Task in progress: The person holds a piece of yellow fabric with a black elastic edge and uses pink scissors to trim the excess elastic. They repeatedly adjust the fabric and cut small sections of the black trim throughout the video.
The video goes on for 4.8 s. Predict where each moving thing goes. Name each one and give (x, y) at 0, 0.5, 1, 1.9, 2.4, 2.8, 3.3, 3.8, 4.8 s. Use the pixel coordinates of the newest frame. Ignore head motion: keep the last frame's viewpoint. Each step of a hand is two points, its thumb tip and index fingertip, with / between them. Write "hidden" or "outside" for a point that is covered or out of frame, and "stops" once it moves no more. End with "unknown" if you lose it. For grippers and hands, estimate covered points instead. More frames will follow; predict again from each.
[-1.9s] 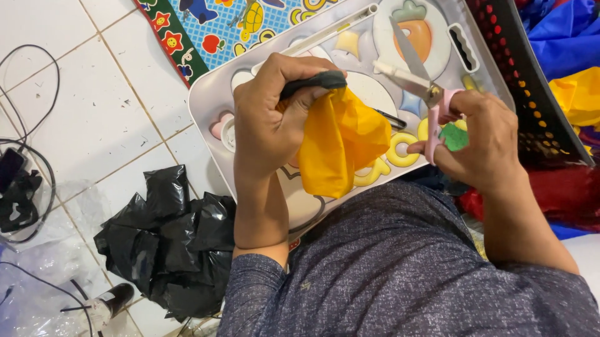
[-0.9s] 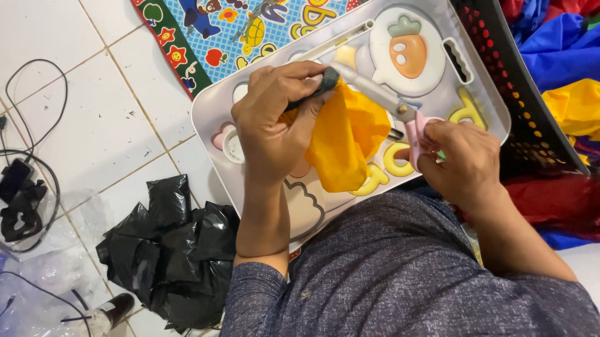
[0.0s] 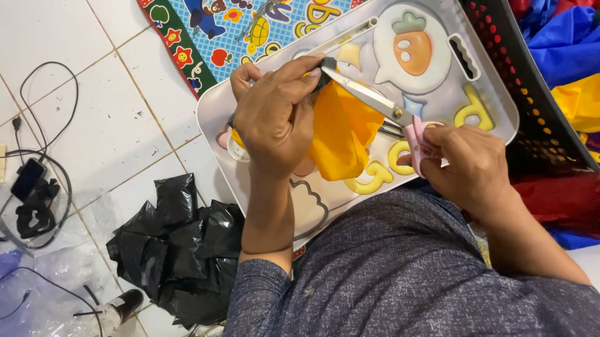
yellow fabric cover with black elastic edge: (341, 126) (342, 145) (335, 149) (334, 146) (334, 145) (334, 143) (332, 138) (332, 134) (342, 132)
pink-handled scissors: (397, 113) (401, 117) (409, 114) (422, 108) (426, 106) (470, 65) (423, 65) (433, 78) (412, 56)
left hand: (312, 80)/(322, 82) (317, 96)/(329, 83) (312, 98)/(325, 92) (314, 95)/(330, 92) (317, 93)/(332, 93) (318, 91)/(330, 89) (313, 96)/(320, 74) (317, 107)/(308, 91) (309, 114)/(311, 90)
right hand: (415, 147)/(431, 138) (422, 149)/(433, 130) (428, 142)/(452, 132) (458, 136)/(473, 128) (466, 135)/(472, 122) (493, 107)/(501, 90) (447, 90)/(454, 84) (432, 85)/(432, 76) (395, 97)/(397, 87)

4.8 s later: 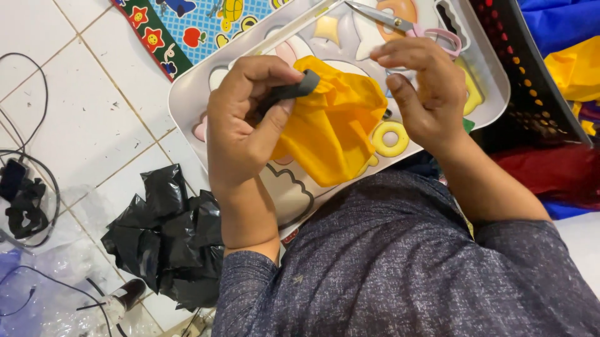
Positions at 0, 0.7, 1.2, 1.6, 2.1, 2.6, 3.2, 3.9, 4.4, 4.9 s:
yellow fabric cover with black elastic edge: (328, 120) (332, 135) (338, 131) (336, 121) (342, 118) (346, 120) (333, 152) (310, 144) (326, 147) (308, 132)
left hand: (292, 102)/(290, 76) (301, 103)/(309, 79) (305, 106)/(316, 81) (300, 89)/(299, 101) (290, 107)/(280, 130) (298, 111)/(287, 138) (298, 115)/(291, 125) (238, 84)/(239, 96) (341, 110)/(325, 103) (244, 76)/(242, 89)
right hand: (385, 78)/(387, 67) (356, 87)/(361, 98) (374, 76)/(369, 83) (371, 74)/(383, 84) (409, 71)/(418, 92) (403, 86)/(412, 103) (359, 109)/(369, 111) (384, 106)/(389, 103) (340, 100)/(346, 99) (387, 89)/(394, 92)

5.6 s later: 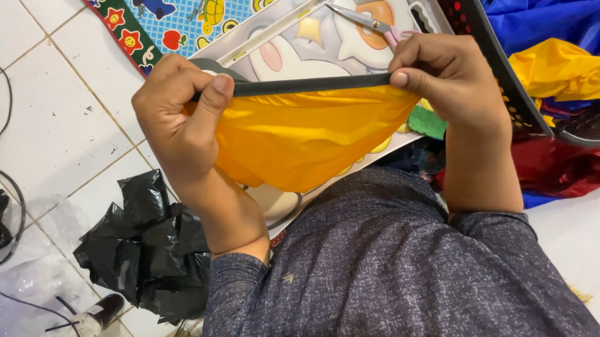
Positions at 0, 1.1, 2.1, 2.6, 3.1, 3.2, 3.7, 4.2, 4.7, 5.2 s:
yellow fabric cover with black elastic edge: (300, 129) (317, 111) (321, 127) (297, 118) (306, 116) (306, 116) (304, 107) (291, 127) (278, 142) (290, 145)
left hand: (228, 77)/(229, 91) (265, 85)/(258, 109) (330, 88)/(317, 87) (221, 103)/(207, 111) (214, 114)/(202, 118) (238, 113)/(226, 120) (312, 123)/(313, 109) (250, 135)/(245, 128) (197, 161)/(208, 173) (228, 144)/(239, 144)
right hand: (394, 79)/(394, 77) (395, 83)/(409, 93) (357, 81)/(353, 80) (389, 76)/(389, 79) (393, 75)/(396, 77) (378, 97)/(371, 88) (341, 106)/(335, 101) (340, 126)/(336, 119) (339, 87)/(344, 92) (315, 117)/(316, 119)

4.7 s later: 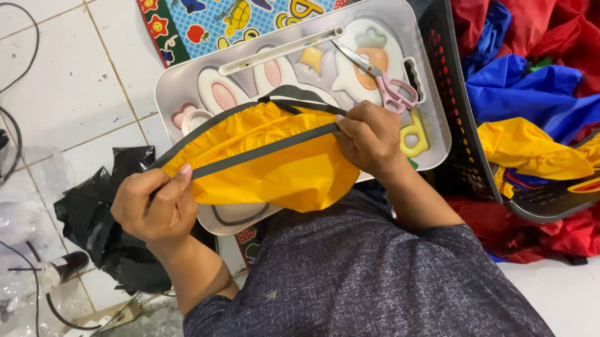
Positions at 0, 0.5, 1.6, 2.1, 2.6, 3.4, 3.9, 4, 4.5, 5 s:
yellow fabric cover with black elastic edge: (267, 157) (278, 162) (267, 156) (270, 164) (281, 169) (272, 151) (274, 142) stops
left hand: (181, 160)/(190, 174) (217, 149)/(228, 150) (195, 146)/(201, 159) (208, 141)/(213, 157) (288, 152)/(278, 145) (240, 134)/(237, 146) (284, 141)/(286, 136) (282, 139)/(285, 141) (277, 138)/(280, 142) (277, 138)/(280, 148)
right hand: (334, 118)/(338, 123) (308, 142)/(307, 143) (317, 130)/(317, 132) (320, 136)/(316, 138) (299, 135)/(294, 133) (296, 137)/(293, 133) (289, 138)/(288, 130) (286, 136)/(290, 126) (285, 144)/(292, 128) (290, 136)/(289, 129)

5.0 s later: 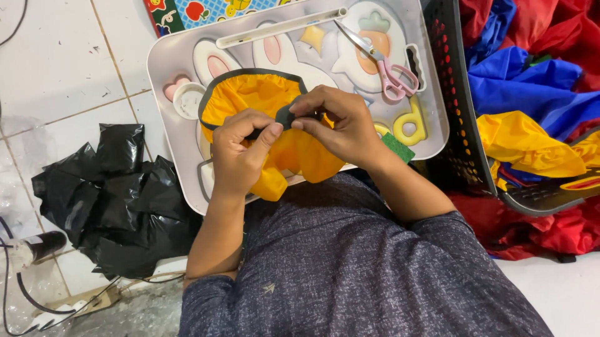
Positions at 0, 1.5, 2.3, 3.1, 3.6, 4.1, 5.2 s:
yellow fabric cover with black elastic edge: (275, 129) (266, 122) (275, 116) (283, 118) (282, 117) (284, 115) (271, 123)
left hand: (280, 121)/(283, 133) (283, 116)/(286, 110) (270, 119)/(273, 128) (294, 123)/(284, 106) (293, 119)/(289, 110) (296, 118)/(293, 112) (246, 102)/(234, 94)
right hand: (293, 121)/(293, 113) (304, 114)/(307, 107) (294, 127)/(289, 122) (297, 113)/(303, 111) (296, 110)/(296, 110) (311, 98)/(311, 101) (382, 52)/(391, 44)

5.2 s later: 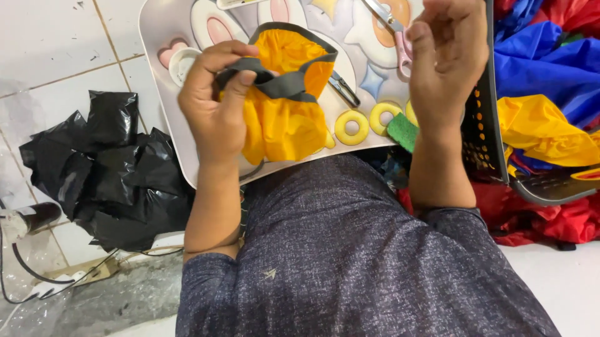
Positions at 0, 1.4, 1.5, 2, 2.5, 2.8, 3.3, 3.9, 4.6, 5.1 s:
yellow fabric cover with black elastic edge: (283, 98) (257, 105) (257, 109) (257, 111) stops
pink-handled scissors: (395, 26) (399, 55) (378, 66) (349, 84) (349, 82) (352, 83) (372, 76) (352, 87) stops
left hand: (256, 73)/(242, 62) (260, 51)/(250, 29) (260, 55)/(252, 37) (263, 56)/(256, 42) (265, 60)/(258, 44) (266, 59)/(258, 46) (264, 62)/(257, 49) (266, 61)/(264, 46) stops
right hand: (413, 22)/(428, 11) (373, 122)/(390, 92) (357, 129)/(376, 99) (348, 139)/(370, 104) (353, 137)/(373, 107) (379, 128)/(378, 108) (357, 135)/(385, 110) (357, 137)/(375, 115) (366, 134)/(378, 112) (373, 130)/(378, 112)

